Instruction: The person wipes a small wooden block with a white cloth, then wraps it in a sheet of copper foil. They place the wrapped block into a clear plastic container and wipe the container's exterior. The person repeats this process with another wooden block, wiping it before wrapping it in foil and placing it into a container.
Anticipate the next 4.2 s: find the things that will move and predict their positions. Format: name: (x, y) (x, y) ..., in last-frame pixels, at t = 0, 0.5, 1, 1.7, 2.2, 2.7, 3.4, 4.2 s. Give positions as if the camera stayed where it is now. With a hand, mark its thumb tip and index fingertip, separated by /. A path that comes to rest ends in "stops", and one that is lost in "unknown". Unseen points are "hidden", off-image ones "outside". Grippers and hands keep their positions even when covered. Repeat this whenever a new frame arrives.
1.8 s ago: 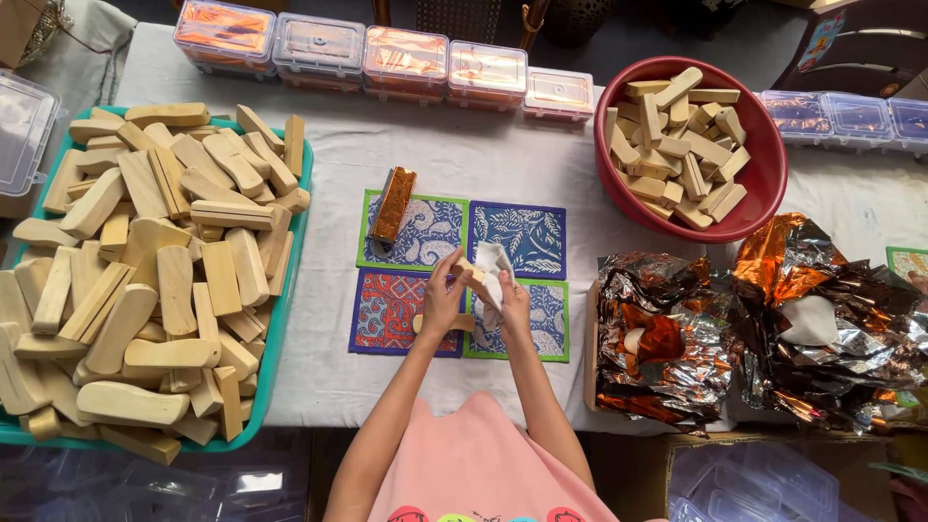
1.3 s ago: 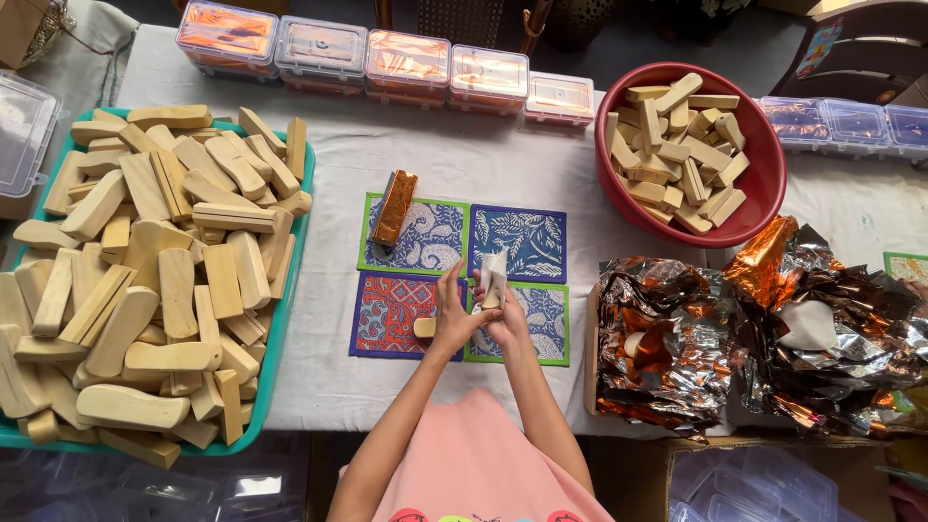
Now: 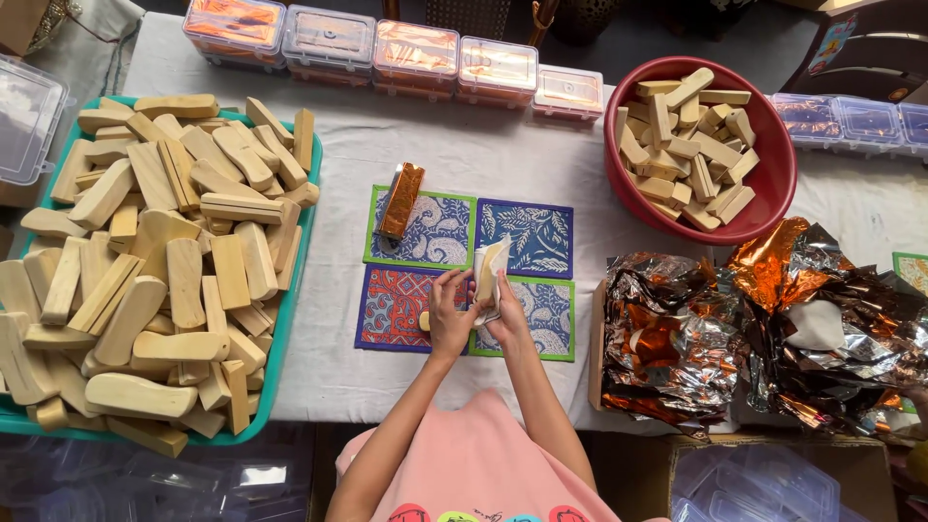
white cloth: (489, 276) (478, 271) (533, 273) (504, 263) (476, 275) (532, 263) (484, 276) (500, 265)
curved pale wooden block: (490, 276) (462, 267) (450, 275) stops
pale wooden block: (428, 320) (428, 320) (460, 325) (487, 310) (466, 269) (511, 309) (465, 279) (491, 293)
left hand: (484, 303)/(468, 270) (473, 281)/(441, 255) (463, 323)/(458, 296) (489, 331)/(488, 309) (477, 311)/(441, 264) (498, 329)/(502, 307) (474, 296)/(460, 255) (486, 315)/(463, 275)
right hand: (503, 270)/(481, 266) (484, 281)/(482, 270) (560, 271)/(538, 257) (509, 275)/(504, 264) (485, 278)/(474, 271) (545, 271)/(528, 266) (492, 278)/(481, 287) (511, 275)/(489, 265)

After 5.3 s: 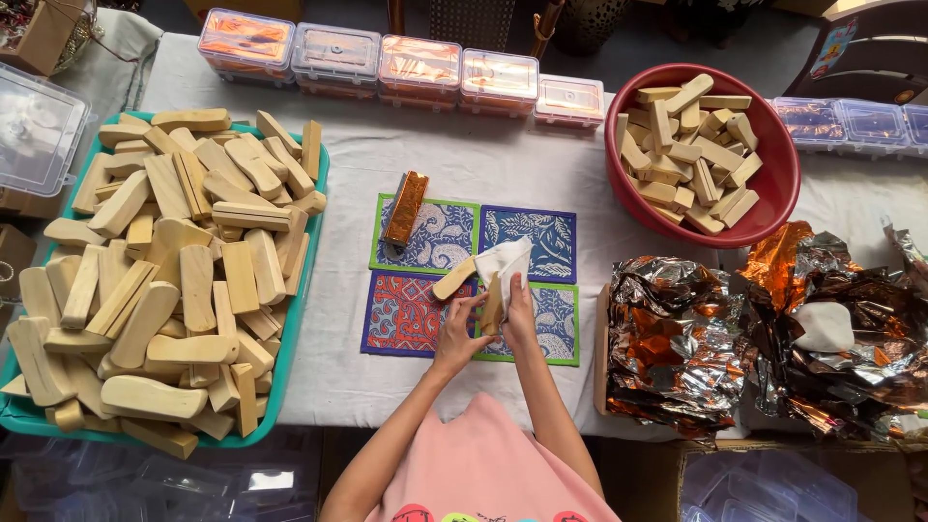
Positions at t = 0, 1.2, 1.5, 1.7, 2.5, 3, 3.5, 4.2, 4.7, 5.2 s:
white cloth: (506, 264) (394, 245) (333, 278) stops
curved pale wooden block: (454, 278) (454, 278) (454, 278) (454, 278) (458, 279) (477, 288) (475, 277) stops
pale wooden block: (492, 303) (489, 269) (485, 273) (481, 281) (498, 289) (488, 291) (483, 288) stops
left hand: (500, 341)/(485, 293) (377, 279)/(379, 251) (383, 301)/(371, 278) (440, 314)/(433, 285) (462, 307)/(448, 281) (469, 304)/(467, 289) (474, 303)/(461, 272) (463, 298)/(475, 271) (457, 293)/(473, 267) (456, 294)/(471, 268)
right hand: (520, 274)/(506, 268) (474, 284)/(462, 276) (489, 279)/(497, 261) (488, 291)/(489, 258) (494, 297)/(506, 283) (492, 296)/(489, 288) (488, 298)/(489, 287) (499, 290)/(492, 265) stops

